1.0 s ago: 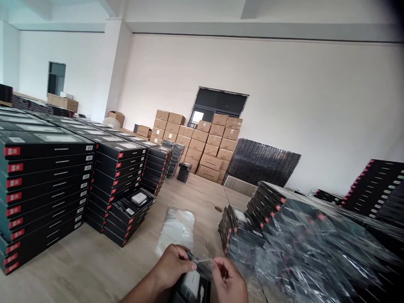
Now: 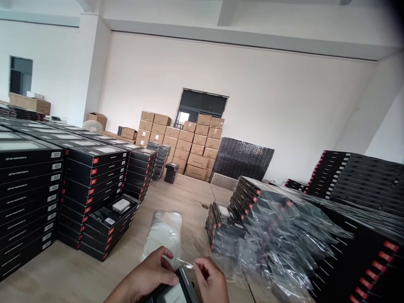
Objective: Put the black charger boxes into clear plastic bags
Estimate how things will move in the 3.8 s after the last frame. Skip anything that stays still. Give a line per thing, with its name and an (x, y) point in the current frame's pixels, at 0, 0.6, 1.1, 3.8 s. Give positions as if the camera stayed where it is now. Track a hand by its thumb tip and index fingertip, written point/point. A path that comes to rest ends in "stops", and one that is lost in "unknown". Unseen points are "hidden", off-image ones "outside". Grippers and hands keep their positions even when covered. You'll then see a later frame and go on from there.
black charger box: (175, 292) (176, 283) (170, 280) (204, 263)
clear plastic bag: (191, 261) (190, 260) (192, 256) (206, 258)
left hand: (174, 284)/(174, 260) (174, 267)/(175, 256) (174, 252)/(177, 249) (178, 289)/(183, 266)
right hand: (195, 261)/(193, 269) (196, 264)/(195, 265) (200, 264)/(199, 270) (212, 249)/(209, 246)

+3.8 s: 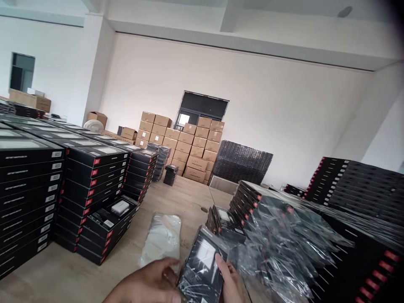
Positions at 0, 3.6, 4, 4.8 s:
black charger box: (203, 268) (227, 211) stops
clear plastic bag: (205, 263) (231, 217) stops
black charger box: (113, 212) hidden (174, 288) (176, 293)
clear plastic bag: hidden (162, 237) (177, 257) (189, 259)
right hand: (212, 254)/(208, 251) (176, 225)/(177, 234) (187, 261)/(184, 260) (197, 262)/(194, 264)

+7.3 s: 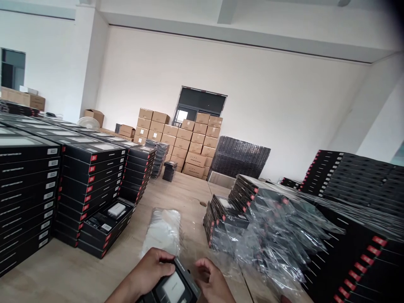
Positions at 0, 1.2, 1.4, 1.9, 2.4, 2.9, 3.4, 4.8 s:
black charger box: (172, 286) (171, 278) (171, 279) (171, 280) (171, 279) (175, 286) (171, 277) (183, 271)
left hand: (175, 269)/(179, 264) (173, 255)/(175, 250) (173, 257)/(176, 250) (172, 257)/(175, 251) (171, 255)/(173, 255) (176, 267)/(178, 262) (172, 251)/(174, 244) (172, 281)/(168, 264)
right hand: (196, 278)/(194, 268) (199, 266)/(197, 272) (200, 273)/(199, 276) (199, 279)/(198, 281) (199, 269)/(198, 275) (203, 261)/(205, 270) (199, 264)/(199, 271) (193, 287)/(189, 263)

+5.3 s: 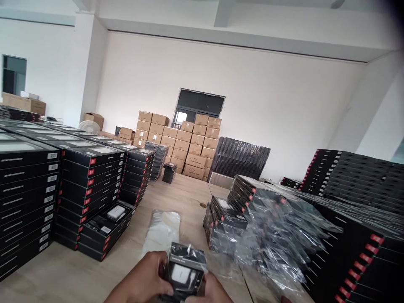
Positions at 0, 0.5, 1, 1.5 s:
black charger box: (183, 272) (184, 271) (196, 268) (199, 268)
clear plastic bag: (186, 264) (185, 268) (197, 264) (201, 264)
left hand: (170, 295)/(175, 277) (174, 298)/(184, 272) outside/(194, 282) (182, 297)/outside
right hand: (188, 298)/(184, 260) (191, 281)/(185, 261) (207, 250)/(204, 249) (215, 246)/(212, 249)

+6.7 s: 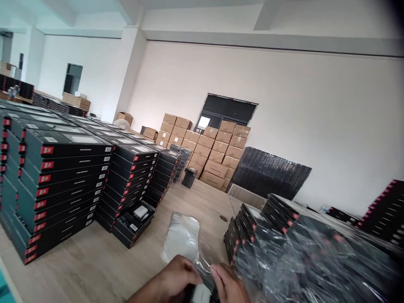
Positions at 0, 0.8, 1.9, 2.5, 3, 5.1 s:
black charger box: hidden (196, 298) outside outside (188, 295) (205, 285)
clear plastic bag: (205, 264) (210, 270) (212, 284) (213, 278) (213, 272) (211, 275)
right hand: (213, 268)/(209, 275) (212, 284)/(212, 288) (227, 280)/(222, 283) (220, 281)/(219, 297) (224, 287)/(223, 292) outside/(213, 277)

